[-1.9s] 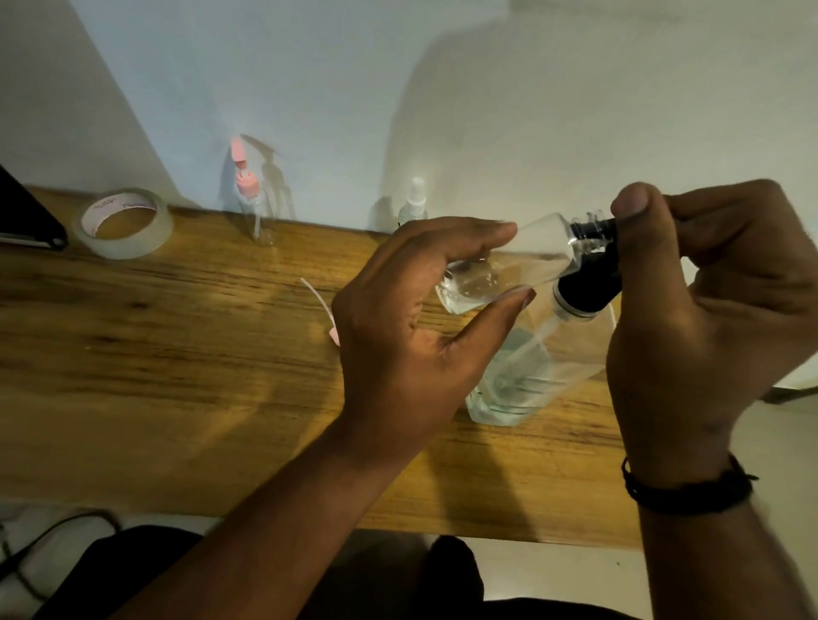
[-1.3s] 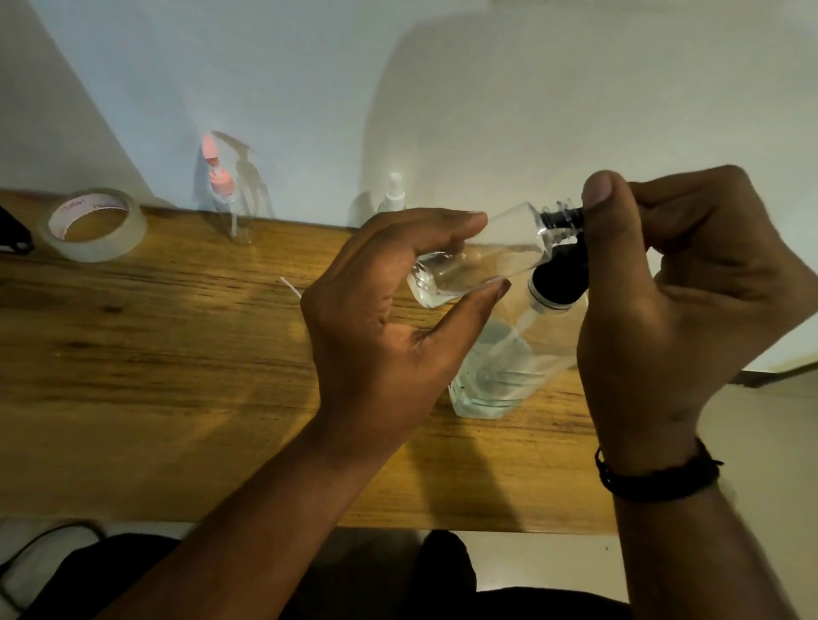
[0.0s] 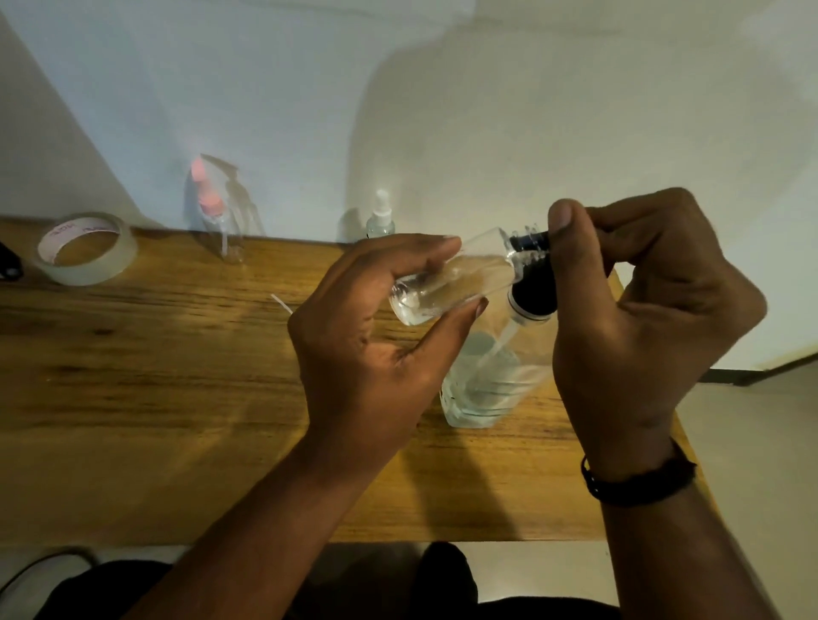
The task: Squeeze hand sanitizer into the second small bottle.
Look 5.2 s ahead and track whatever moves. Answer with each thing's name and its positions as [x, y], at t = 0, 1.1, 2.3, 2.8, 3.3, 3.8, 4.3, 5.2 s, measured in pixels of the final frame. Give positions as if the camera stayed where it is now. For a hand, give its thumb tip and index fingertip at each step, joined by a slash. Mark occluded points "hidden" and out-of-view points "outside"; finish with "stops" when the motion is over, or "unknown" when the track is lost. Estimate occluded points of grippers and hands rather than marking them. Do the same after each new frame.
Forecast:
right hand: [580, 215]/[566, 264] [593, 210]/[575, 255] [578, 215]/[564, 263] [587, 213]/[570, 262] [587, 208]/[569, 253] [587, 206]/[575, 245] [586, 212]/[567, 254] [581, 210]/[569, 249]

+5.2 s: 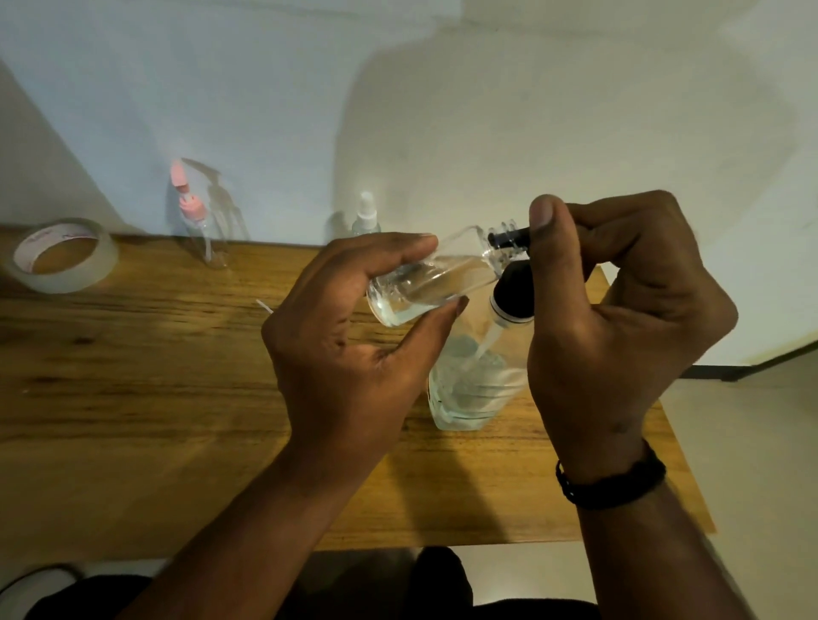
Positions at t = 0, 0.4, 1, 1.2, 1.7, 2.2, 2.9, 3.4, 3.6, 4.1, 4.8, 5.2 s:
right hand: [560, 211]/[549, 250] [556, 215]/[544, 259] [558, 204]/[555, 247] [552, 214]/[539, 260] [560, 211]/[547, 260] [561, 219]/[547, 265] [549, 209]/[542, 250] [554, 210]/[541, 256] [554, 215]/[541, 270] [556, 217]/[544, 261] [555, 211]/[543, 263] [545, 213]/[540, 256]

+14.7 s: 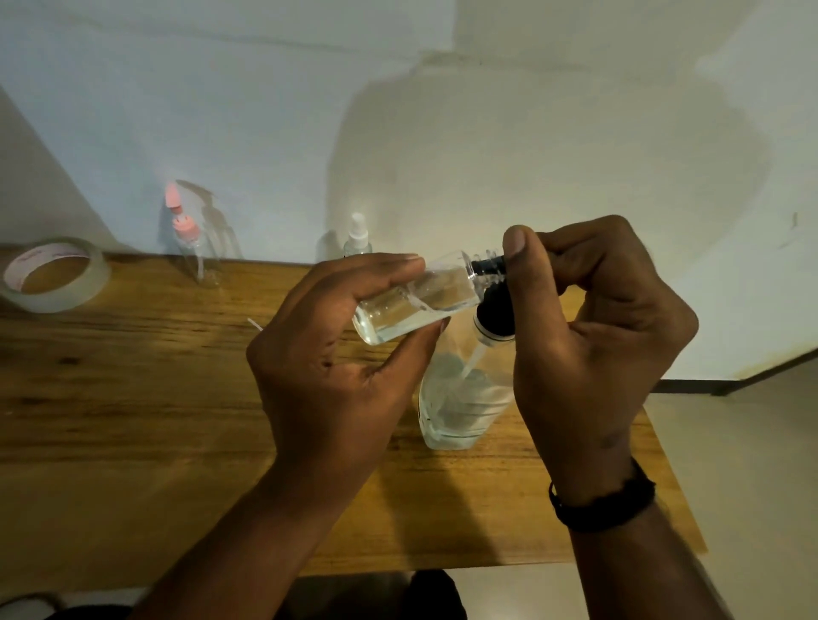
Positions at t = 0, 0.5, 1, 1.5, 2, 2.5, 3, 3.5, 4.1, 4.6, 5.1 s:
right hand: [527, 240]/[525, 284] [524, 239]/[518, 286] [532, 237]/[526, 286] [529, 235]/[530, 273] [533, 234]/[524, 282] [544, 234]/[534, 288] [540, 238]/[529, 285] [541, 242]/[530, 288] [533, 245]/[522, 290] [532, 242]/[523, 289] [537, 237]/[532, 291]

